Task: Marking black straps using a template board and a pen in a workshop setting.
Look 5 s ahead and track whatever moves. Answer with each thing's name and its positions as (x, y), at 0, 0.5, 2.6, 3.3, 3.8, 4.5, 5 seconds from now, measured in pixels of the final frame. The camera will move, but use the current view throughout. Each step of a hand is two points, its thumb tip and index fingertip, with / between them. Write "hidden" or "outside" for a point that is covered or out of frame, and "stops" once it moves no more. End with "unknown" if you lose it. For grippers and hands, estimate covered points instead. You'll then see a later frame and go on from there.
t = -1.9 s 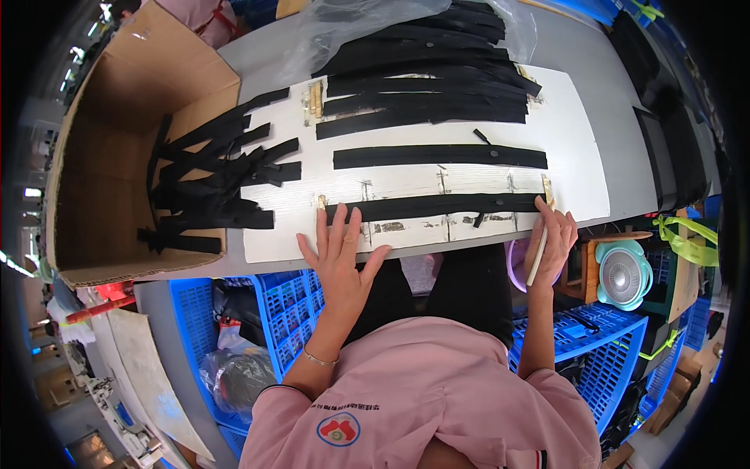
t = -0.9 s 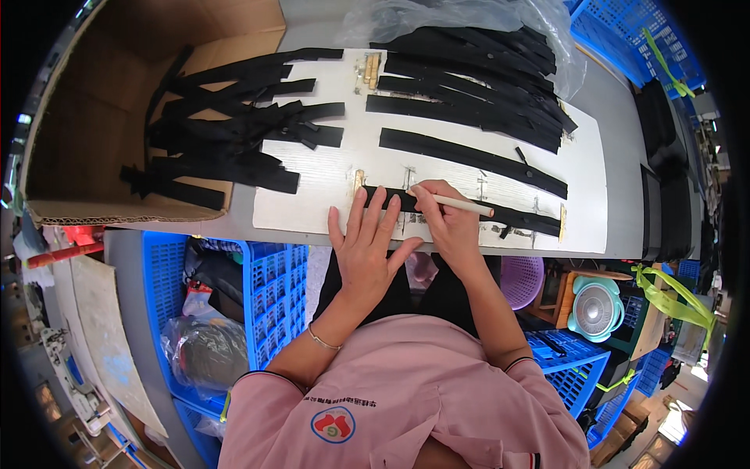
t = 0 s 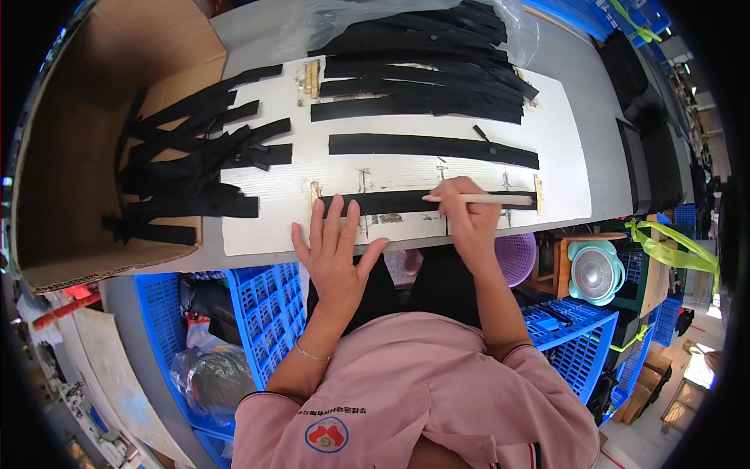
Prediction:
white marking pen: (478, 199) (487, 194) (535, 199) (551, 210) (549, 208) (505, 237) (523, 231)
black zipper strap: (427, 200) (427, 200) (427, 200) (425, 150) (427, 130) stops
black zipper strap: hidden hidden hidden hidden hidden (382, 187) (434, 188)
right hand: (439, 188)/(430, 196) (459, 182)/(452, 190) (514, 190)/(506, 199) (530, 193)/(519, 203) (528, 189)/(518, 195) (489, 205)/(501, 183) (517, 209)/(533, 189)

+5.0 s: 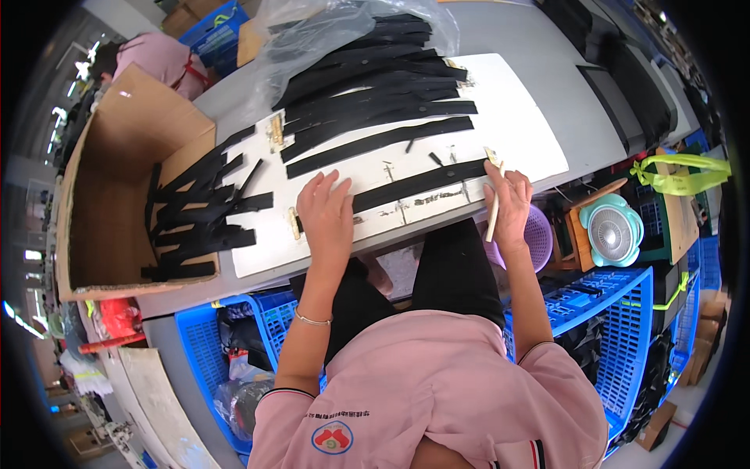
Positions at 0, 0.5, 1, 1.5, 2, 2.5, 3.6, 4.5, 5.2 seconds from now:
white marking pen: (496, 205) (502, 203) (431, 198) (373, 192) (374, 194) (377, 196) (433, 176) (500, 155) (484, 163)
left hand: (348, 200)/(346, 183) (349, 234)/(322, 210) (353, 240)/(325, 214) (359, 243)/(328, 216) (358, 244)/(329, 218) (356, 245)/(329, 219) (392, 209)/(390, 197) (399, 205)/(398, 195) (450, 188)/(450, 179)
right hand: (486, 187)/(490, 162) (495, 181)/(494, 163) (402, 184)/(396, 165) (343, 198)/(345, 202) (344, 202)/(346, 208) (350, 207)/(352, 217) (402, 181)/(405, 191) (473, 151)/(464, 167) (461, 161)/(457, 169)

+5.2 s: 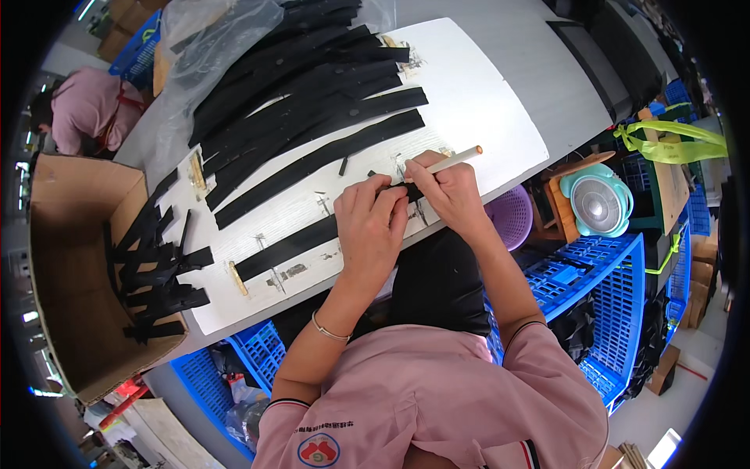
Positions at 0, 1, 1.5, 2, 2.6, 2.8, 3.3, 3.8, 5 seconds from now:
white marking pen: (442, 165) (483, 158) (478, 158) (442, 214) (468, 223) (471, 221) (464, 218) (316, 232) (366, 215)
black zipper strap: (335, 227) (322, 170) (321, 163) stops
black zipper strap: hidden hidden hidden (299, 248) (343, 221) (344, 222) (343, 226) (338, 229) (338, 229)
left hand: (403, 204)/(401, 193) (370, 183)/(361, 152) (189, 242)/(182, 235) (362, 212)/(360, 195) (325, 253)/(314, 230) (318, 274)/(294, 247) (317, 286)/(279, 262) (320, 284)/(277, 260) (320, 285)/(273, 263)
right hand: (412, 168)/(410, 176) (450, 153)/(439, 169) (442, 151)/(430, 169) (415, 185)/(411, 171) (455, 193)/(453, 175) (459, 189)/(454, 173) (448, 187)/(439, 167) (284, 241)/(284, 241) (326, 225)/(327, 234)

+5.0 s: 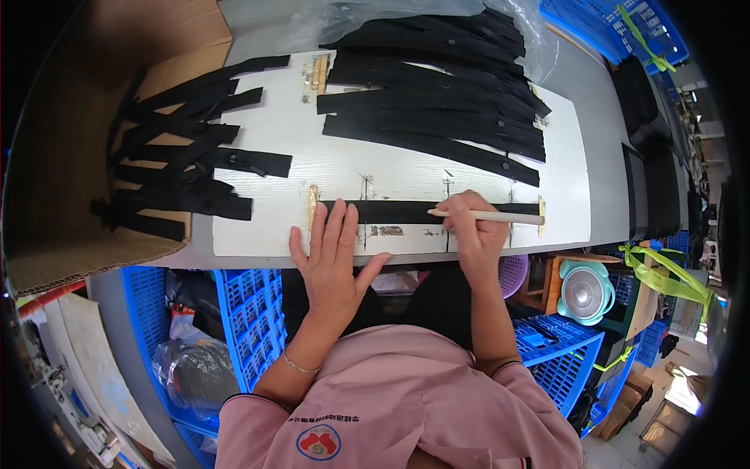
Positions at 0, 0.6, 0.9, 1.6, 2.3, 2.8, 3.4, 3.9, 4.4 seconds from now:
white marking pen: (487, 216) (491, 211) (488, 212) (481, 216) (549, 215) (539, 215) (539, 216) (554, 226) (552, 225)
black zipper strap: (428, 212) (428, 212) (428, 212) (428, 212) (428, 212) (428, 212) (428, 212) (431, 191) (432, 156)
left hand: (383, 256)/(350, 211) (378, 255)/(350, 210) (437, 232)/(441, 212) (434, 223)/(437, 213) (441, 220)/(444, 211) (488, 220)/(495, 211) (488, 219)/(495, 208) (451, 205)/(490, 179) (306, 173)/(311, 143)
right hand: (445, 205)/(435, 213) (460, 197)/(456, 205) (457, 199)/(454, 205) (451, 211)/(452, 222) (531, 200)/(514, 206) (516, 202)/(508, 203) (517, 207)/(507, 215) (532, 211)/(520, 221) (532, 207)/(521, 216)

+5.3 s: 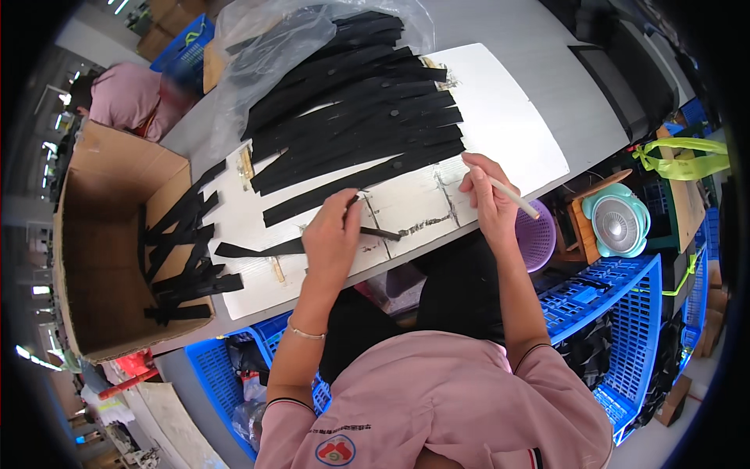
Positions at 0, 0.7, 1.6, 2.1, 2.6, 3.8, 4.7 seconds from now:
white marking pen: (505, 191) (439, 251) (500, 227) (499, 224) (352, 221) (381, 221) (420, 197)
black zipper strap: (305, 244) (340, 236) (378, 227) (380, 223) (374, 225) stops
left hand: (356, 205)/(353, 194) (400, 193)/(396, 180) (355, 274)/(326, 242) (339, 277)/(312, 253) (341, 277)/(313, 254) (338, 278)/(312, 256) (385, 259)/(367, 231)
right hand: (471, 171)/(463, 160) (429, 236)/(429, 219) (488, 200)/(484, 187) (492, 198)/(488, 180) (325, 233)/(323, 231) (347, 234)/(348, 239) (387, 202)/(389, 208)

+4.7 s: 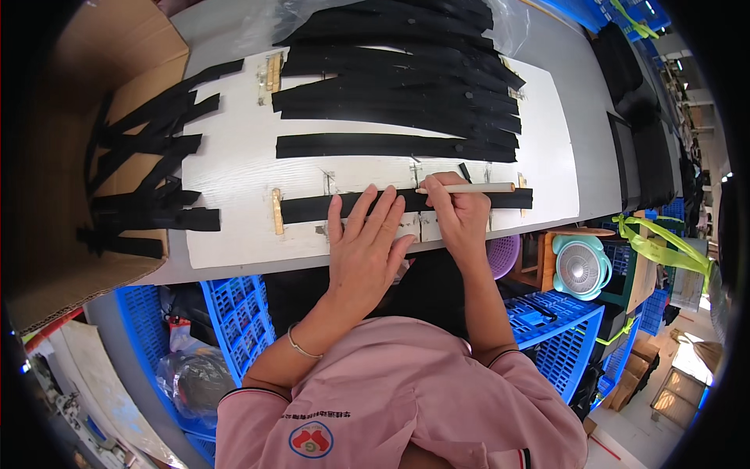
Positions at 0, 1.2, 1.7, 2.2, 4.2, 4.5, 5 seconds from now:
white marking pen: (466, 189) (527, 187) (516, 186) (514, 189) (540, 194) (419, 148) (186, 157)
loose bunch of black zipper straps: (146, 170) (146, 170) (146, 170) (146, 170) (152, 178) (139, 193) (131, 191)
left hand: (407, 239)/(398, 203) (405, 230)/(403, 197) (470, 203)/(473, 194) (470, 203)/(474, 195) (160, 181)/(133, 179) (147, 200)/(125, 214) (163, 204)/(140, 207)
right hand: (431, 180)/(426, 186) (501, 176)/(491, 182) (491, 178)/(482, 185) (490, 186)/(484, 192) (519, 176)/(507, 172) (374, 138)/(368, 115) (170, 167)/(177, 137)

